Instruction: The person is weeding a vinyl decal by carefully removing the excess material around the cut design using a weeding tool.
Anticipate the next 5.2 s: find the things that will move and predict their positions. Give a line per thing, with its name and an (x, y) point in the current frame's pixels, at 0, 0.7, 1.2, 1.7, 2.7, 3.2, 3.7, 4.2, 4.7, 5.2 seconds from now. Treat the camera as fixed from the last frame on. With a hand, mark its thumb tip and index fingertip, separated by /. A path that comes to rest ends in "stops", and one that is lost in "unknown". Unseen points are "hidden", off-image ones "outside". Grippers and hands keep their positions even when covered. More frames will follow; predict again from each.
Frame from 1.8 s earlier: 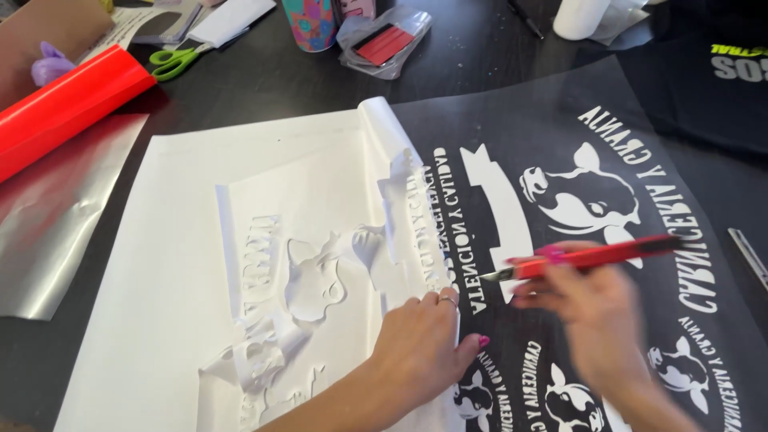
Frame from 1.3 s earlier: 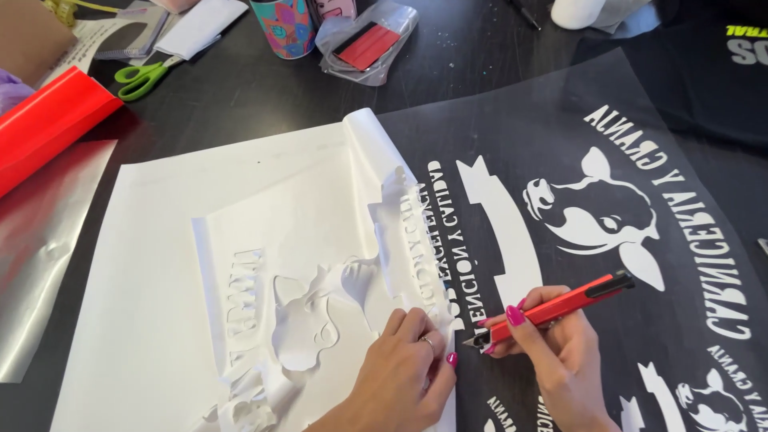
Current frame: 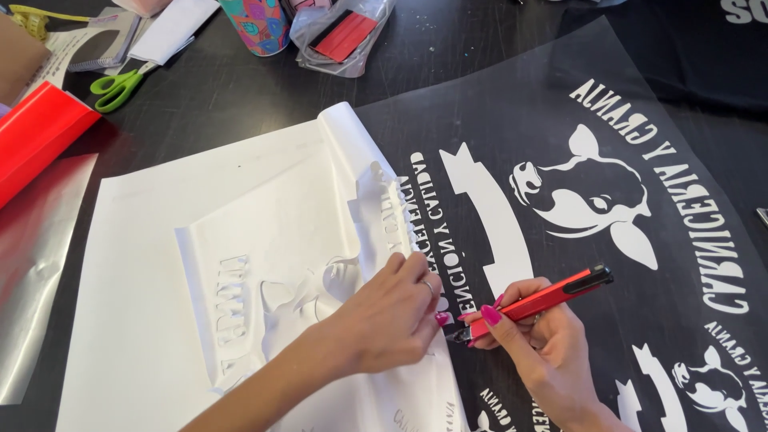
red utility knife: (534, 304) (539, 302) (546, 300) (592, 259) (508, 257) (512, 257) (520, 240) (510, 244) stops
white excess vinyl sheet: (354, 282) (351, 279) (350, 281) (346, 287) (335, 278) (336, 273) (334, 275) (334, 275) (338, 270) (340, 263)
left hand: (434, 315)/(426, 314) (413, 326)/(415, 323) (434, 326)/(415, 311) (419, 299)/(417, 293) (409, 289)/(406, 289) (407, 286)/(397, 290) (412, 270)/(406, 272) (421, 259)/(407, 262) (415, 265)/(412, 267) (407, 258)/(399, 275)
right hand: (487, 315)/(498, 313) (490, 309)/(503, 306) (497, 305)/(509, 305) (567, 255)/(550, 254) (469, 265)/(483, 262) (473, 263)/(487, 261) (479, 242)/(493, 241) (467, 246)/(481, 245) stops

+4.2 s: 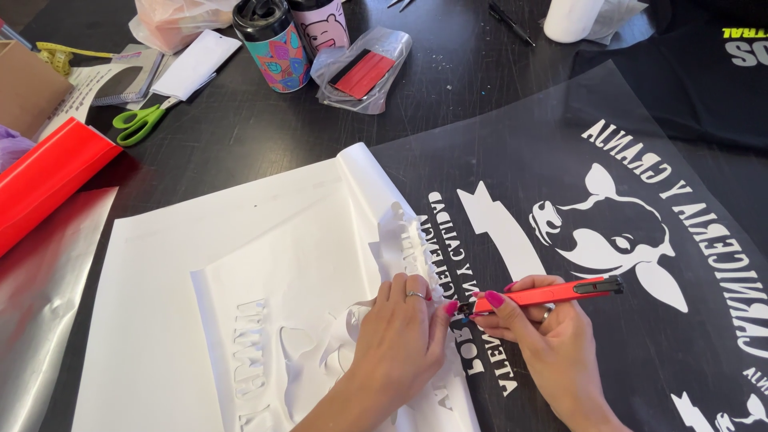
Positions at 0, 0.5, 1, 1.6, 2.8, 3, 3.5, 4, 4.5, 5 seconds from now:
red utility knife: (540, 295) (540, 294) (543, 294) (685, 267) (499, 237) (504, 237) (512, 215) (486, 214) stops
white excess vinyl sheet: (354, 322) (358, 316) (362, 311) (345, 326) (381, 327) (380, 327) (397, 340) (394, 329) (398, 326) (400, 319)
left hand: (445, 306)/(429, 308) (438, 311)/(433, 312) (430, 305)/(422, 323) (440, 289)/(419, 289) (394, 270)/(383, 280) (394, 267)/(375, 280) (435, 254)/(394, 229) (399, 245)/(401, 252) (397, 242)/(396, 258) (390, 244)/(388, 259)
right hand: (495, 296)/(509, 295) (494, 296)/(508, 294) (499, 296)/(510, 295) (675, 265)/(664, 259) (461, 242)/(470, 244) (463, 245)/(470, 244) (472, 211)/(469, 216) (451, 217)/(454, 220) (447, 211)/(448, 219) (445, 210)/(450, 220)

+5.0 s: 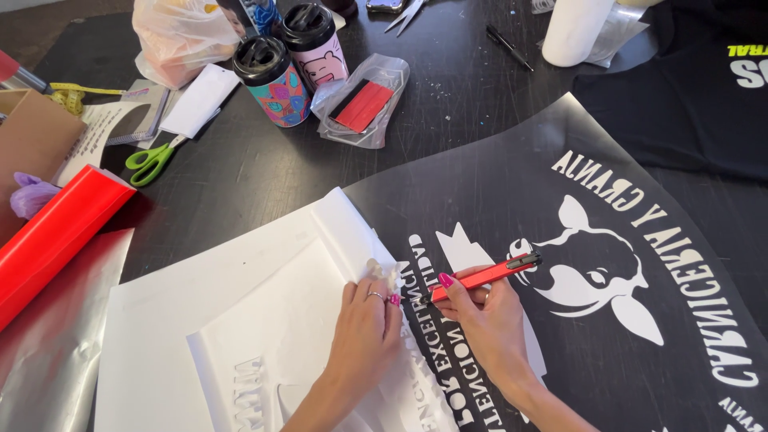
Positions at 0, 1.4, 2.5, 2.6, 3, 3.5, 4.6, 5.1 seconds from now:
red utility knife: (482, 277) (500, 282) (501, 275) (502, 275) (502, 275) (509, 272) (474, 195) (467, 196)
white excess vinyl sheet: (402, 378) (393, 399) (415, 378) (415, 378) (416, 377) (413, 373) (379, 321) (381, 319)
left hand: (391, 301)/(389, 315) (387, 307)/(385, 314) (416, 287)/(409, 294) (417, 287)/(410, 292) (412, 292)/(402, 305) (404, 297)/(400, 305) (383, 238)/(364, 242) (376, 241)/(367, 245)
right hand: (442, 276)/(448, 282) (461, 284)/(464, 283) (460, 274)/(470, 274) (460, 274)/(470, 274) (465, 276)/(473, 275) (466, 271)/(477, 272) (442, 185)/(452, 192) (432, 194)/(443, 196)

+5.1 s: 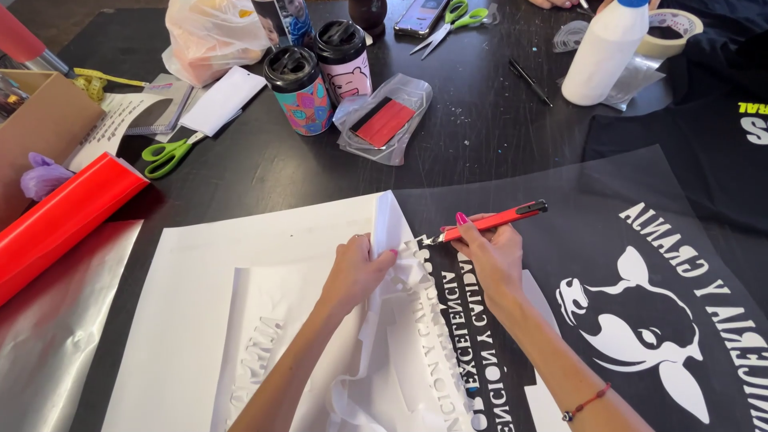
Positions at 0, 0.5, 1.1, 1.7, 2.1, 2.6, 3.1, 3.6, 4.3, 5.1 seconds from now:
red utility knife: (490, 222) (491, 223) (488, 229) (481, 231) (486, 230) (500, 229) (487, 260) (490, 260) (493, 258) (500, 256)
white excess vinyl sheet: (390, 336) (384, 330) (379, 334) (372, 337) (369, 338) (387, 375) (388, 398) (397, 404) (405, 394) (413, 384)
left hand: (392, 256)/(381, 260) (388, 257)/(374, 253) (386, 258)/(376, 256) (381, 260)/(373, 253) (380, 260)/(371, 251) (425, 310)/(406, 269) (415, 309)/(394, 311) (423, 312)/(413, 319) (415, 305)/(415, 324) (423, 288)/(421, 304)
right hand: (456, 217)/(465, 219) (454, 222)/(464, 222) (458, 233)/(462, 233) (455, 239)/(458, 238) (457, 236)/(461, 237) (461, 231)/(462, 229) (453, 264)/(462, 261) (452, 265)/(461, 262) (458, 264)/(464, 261) (462, 264)/(470, 262)

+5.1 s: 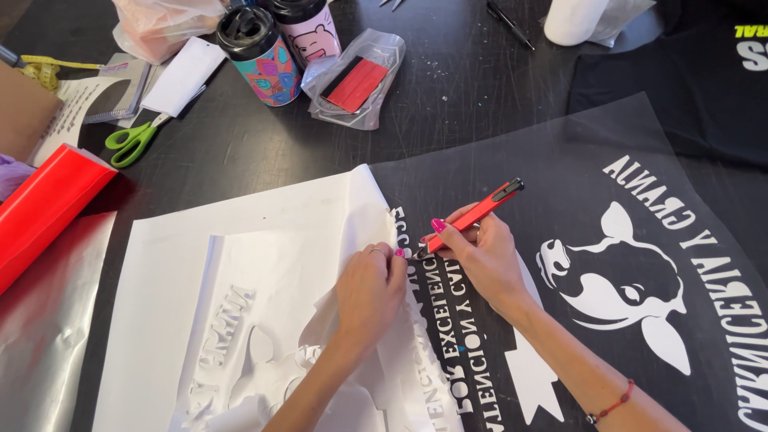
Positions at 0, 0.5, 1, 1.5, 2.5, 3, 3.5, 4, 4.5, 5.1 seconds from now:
red utility knife: (473, 215) (468, 215) (469, 217) (464, 219) (499, 214) (476, 263) (476, 263) (483, 259) (518, 309) (469, 272)
white excess vinyl sheet: (394, 350) (393, 348) (393, 345) (383, 352) (386, 370) (378, 365) (381, 367) (389, 378) (336, 337) (320, 333)
left hand: (398, 254)/(398, 271) (396, 251)/(400, 269) (391, 257)/(398, 273) (377, 264)/(375, 276) (399, 291)/(386, 304) (389, 295)/(375, 319) (381, 296)/(362, 321) (403, 290)/(388, 320) (419, 344)/(407, 356) (392, 318)/(390, 329)
right hand: (434, 226)/(444, 223) (431, 223)/(439, 222) (432, 227)/(439, 223) (426, 229)/(435, 229) (457, 219)/(460, 219) (437, 268)/(446, 271) (441, 270)/(449, 270) (451, 259)/(452, 264) (478, 311)/(485, 310) (431, 279)/(440, 280)

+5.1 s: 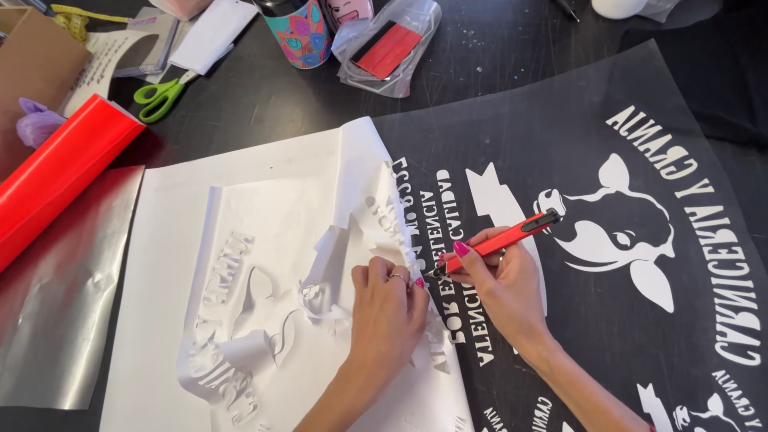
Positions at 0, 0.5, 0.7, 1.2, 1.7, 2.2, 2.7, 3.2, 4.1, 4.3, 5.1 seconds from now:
red utility knife: (499, 242) (503, 241) (506, 238) (516, 246) (569, 262) (538, 299) (532, 306) (531, 310) (532, 313) stops
left hand: (414, 285)/(411, 295) (405, 279)/(394, 300) (403, 277)/(392, 299) (395, 296)/(372, 321) (456, 325)/(413, 332) (418, 329)/(421, 333) (424, 321)/(416, 327) stops
right hand: (459, 246)/(468, 249) (462, 245)/(471, 248) (464, 240)/(473, 244) (474, 249)/(482, 254) (518, 259)/(521, 258) (496, 297)/(501, 297) (489, 306)/(499, 305) (486, 308)/(497, 309) (488, 310)/(499, 311) (487, 310)/(498, 311) (484, 314)/(493, 315)

